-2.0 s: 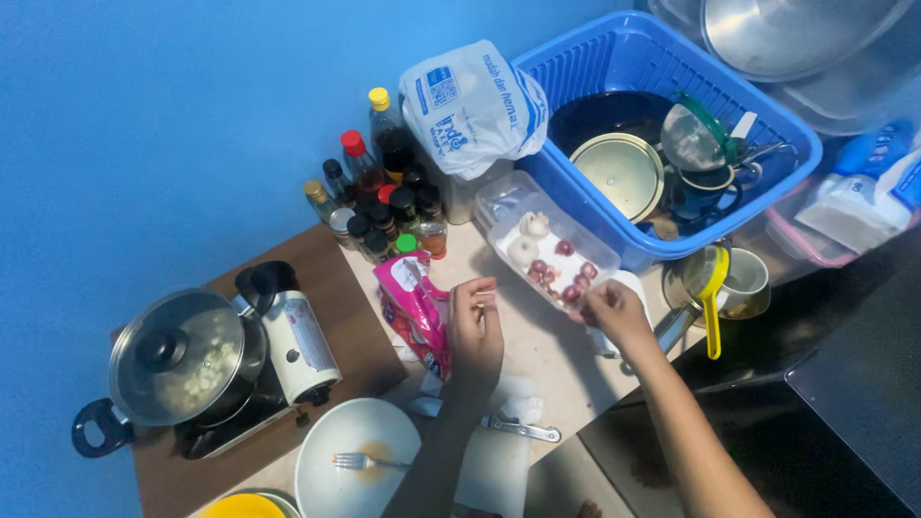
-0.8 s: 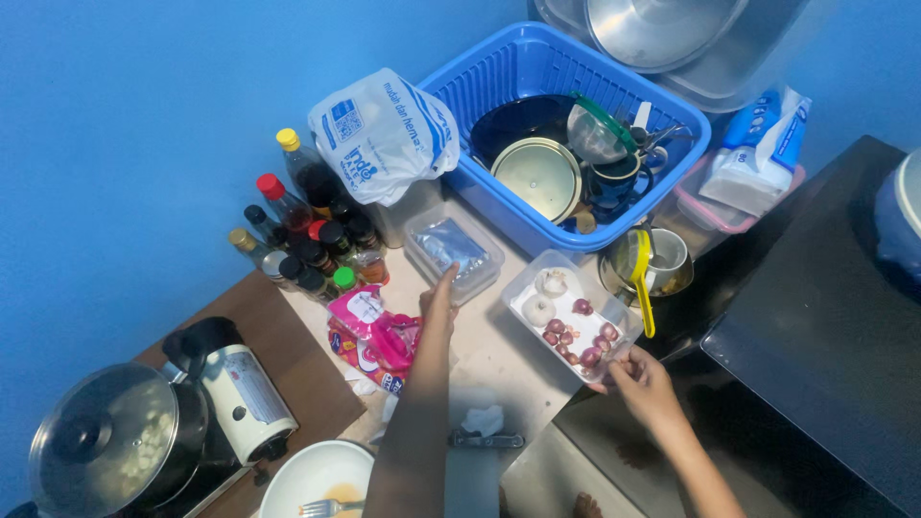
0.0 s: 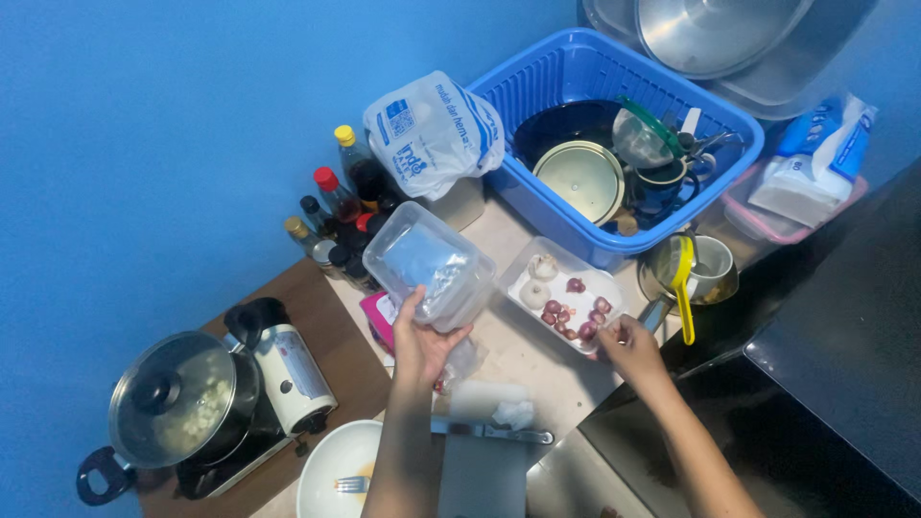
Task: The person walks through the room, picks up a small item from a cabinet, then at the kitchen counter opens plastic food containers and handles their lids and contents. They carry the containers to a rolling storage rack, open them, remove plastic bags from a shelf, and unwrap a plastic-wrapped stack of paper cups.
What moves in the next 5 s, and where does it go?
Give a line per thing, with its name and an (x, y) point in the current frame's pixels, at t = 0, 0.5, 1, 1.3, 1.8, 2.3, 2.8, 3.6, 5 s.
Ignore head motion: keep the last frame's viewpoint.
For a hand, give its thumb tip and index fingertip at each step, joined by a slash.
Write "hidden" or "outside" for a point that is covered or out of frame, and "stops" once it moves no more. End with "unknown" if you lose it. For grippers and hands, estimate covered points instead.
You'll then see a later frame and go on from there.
open clear tub of shallots and garlic: (561, 299) (507, 271) (505, 247) (505, 247) (505, 247) (505, 247) (505, 247) hidden hidden
clear lidded container with foil packet: (429, 266) (440, 298) (465, 296) (478, 301) (503, 321) (547, 336) hidden hidden hidden
small container with white lid: (595, 307) (595, 307) (595, 307) (588, 303) (590, 301) (599, 300) (863, 392) hidden hidden
left hand: (416, 293)/(433, 285) (422, 327)/(446, 311) (439, 332)/(465, 320) (450, 339)/(474, 328) (466, 353)/(485, 342) (478, 350)/(497, 339) (659, 459)/(644, 402) unknown
right hand: (603, 334)/(611, 340) (524, 295)/(527, 301) (519, 294)/(524, 282) (558, 325)/(596, 283) (559, 331)/(603, 272) (576, 340)/(618, 268) (851, 490)/outside unknown

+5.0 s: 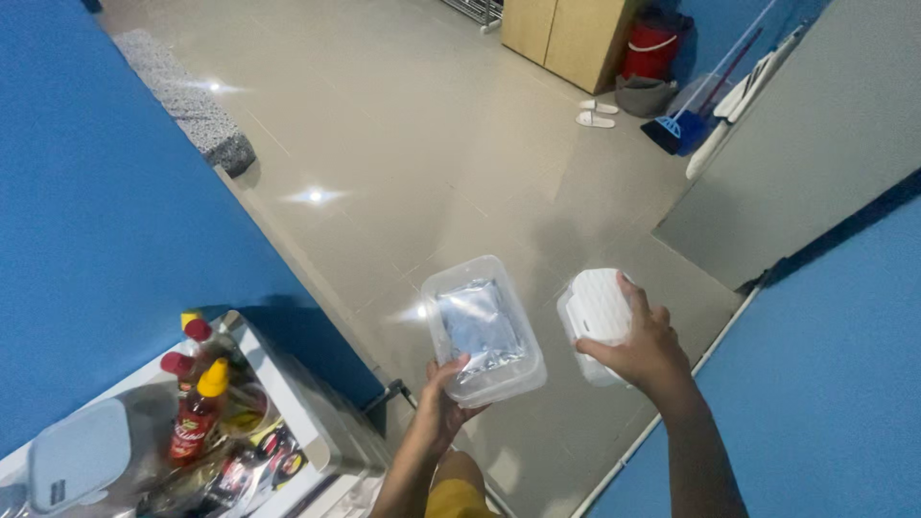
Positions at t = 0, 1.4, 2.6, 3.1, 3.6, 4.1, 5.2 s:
clear lidded container with foil packet: (482, 331) (326, 166) (272, 280) (279, 319) stops
small container with white lid: (600, 317) (335, 108) (242, 239) (257, 291) (266, 301) (271, 290) (271, 290)
left hand: (462, 361)/(451, 350) (340, 170)/(334, 188) (284, 275)/(293, 294) (291, 313)/(296, 330) (295, 312)/(295, 329) (289, 310)/(292, 328) (364, 232)/(367, 247)
right hand: (578, 352)/(626, 273) (350, 111)/(319, 90) (254, 235)/(224, 237) (270, 290)/(245, 289) (277, 304)/(254, 300) (277, 281)/(259, 279) (330, 240)/(317, 254)

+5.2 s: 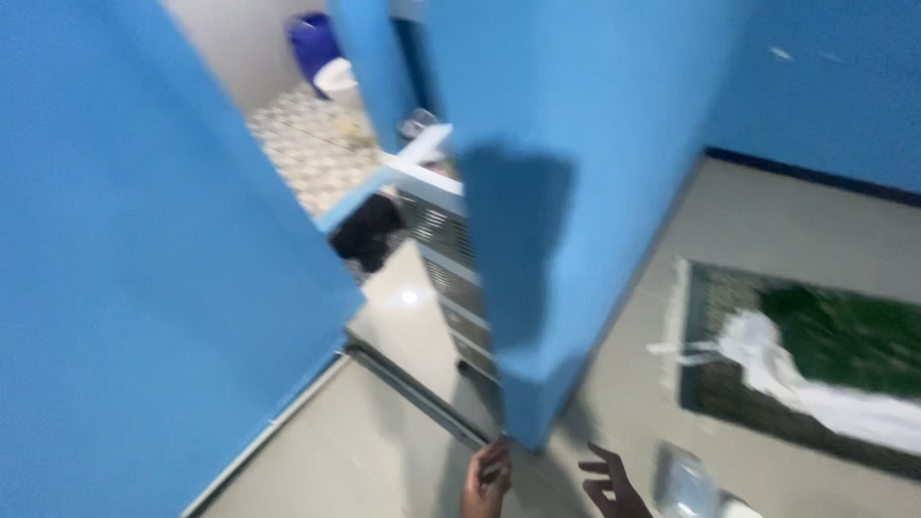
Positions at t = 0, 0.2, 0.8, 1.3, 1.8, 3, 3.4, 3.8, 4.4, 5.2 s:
tall container with blue-grey lid: hidden hidden (545, 123) (545, 123) (545, 123) (518, 107) (545, 116) (545, 115) (533, 100) (389, 31)
left hand: (505, 464)/(495, 441) (406, 449)/(406, 430) (374, 241)/(384, 237) (424, 109)/(431, 101) (535, 98)/(542, 96) (511, 107)/(523, 62) (548, 131)/(542, 76) (543, 134)/(546, 79) (533, 117)/(535, 63) (382, 42)/outside
right hand: (586, 482)/(592, 447) (494, 436)/(497, 402) (423, 285)/(428, 248) (413, 189)/(427, 157) (429, 164)/(449, 149) (501, 77)/(509, 57) (499, 96)/(507, 79) (486, 96)/(494, 80) (495, 100)/(498, 80) (376, 121)/(435, 111)

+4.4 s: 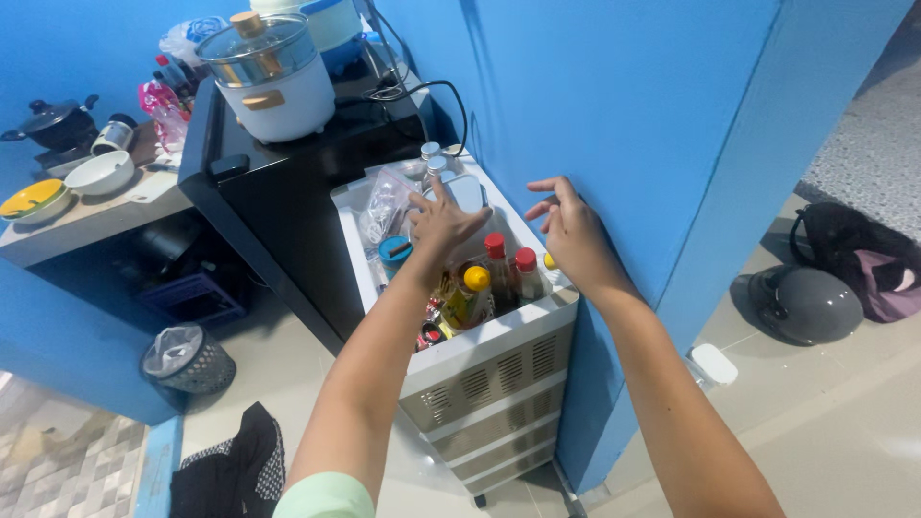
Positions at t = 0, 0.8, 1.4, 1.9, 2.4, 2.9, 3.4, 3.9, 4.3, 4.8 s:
tall container with blue-grey lid: (462, 203) (372, 223) (659, 403) outside outside outside outside outside (863, 291) (781, 319)
left hand: (489, 213)/(430, 174) (389, 240)/(319, 157) outside/(645, 383) outside outside outside outside outside/(917, 243) (881, 310)/(847, 275) (796, 337)/(772, 303)
right hand: (554, 205)/(533, 188) (411, 339)/(442, 274) (711, 488)/(631, 406) outside outside outside outside outside outside (884, 307)/(874, 310)

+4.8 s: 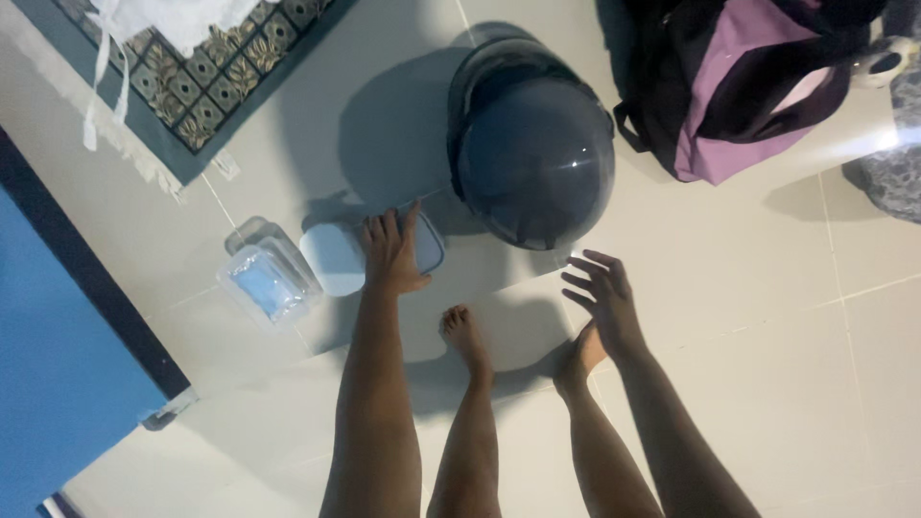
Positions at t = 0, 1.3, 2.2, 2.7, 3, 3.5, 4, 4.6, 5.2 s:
tall container with blue-grey lid: (414, 242) (255, 496) hidden hidden hidden hidden hidden hidden hidden
left hand: (427, 279)/(412, 200) outside outside outside outside outside outside outside unknown
right hand: (596, 269)/(588, 255) outside outside outside outside outside outside unknown

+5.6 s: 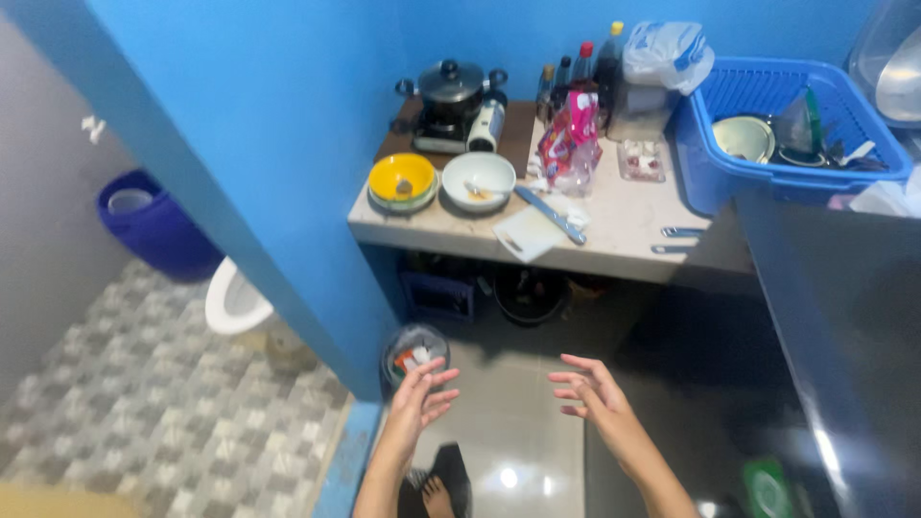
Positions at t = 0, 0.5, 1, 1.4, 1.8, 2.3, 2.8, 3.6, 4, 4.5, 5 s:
open clear tub of shallots and garlic: (642, 160) (642, 160) (642, 160) (642, 160) (642, 160) (643, 155) (642, 162) (640, 117) (678, 33) (671, 22) (671, 17)
left hand: (426, 375)/(442, 361) (438, 261)/(455, 264) (508, 193)/(518, 200) (536, 186)/(539, 188) (558, 141)/(552, 138) (587, 114)/(565, 97) (584, 118)/(558, 99) (594, 113)/(567, 103) (586, 113)/(560, 107) (573, 121)/(550, 114) (571, 127)/(552, 123)
right hand: (575, 380)/(564, 363) (554, 290)/(552, 282) (623, 195)/(622, 195) (635, 158)/(647, 145) (632, 162)/(640, 152) (636, 156)/(645, 146) (641, 162)/(644, 156) (648, 104)/(652, 94) (671, 28)/(676, 17) (668, 15)/(669, 3) (661, 15)/outside

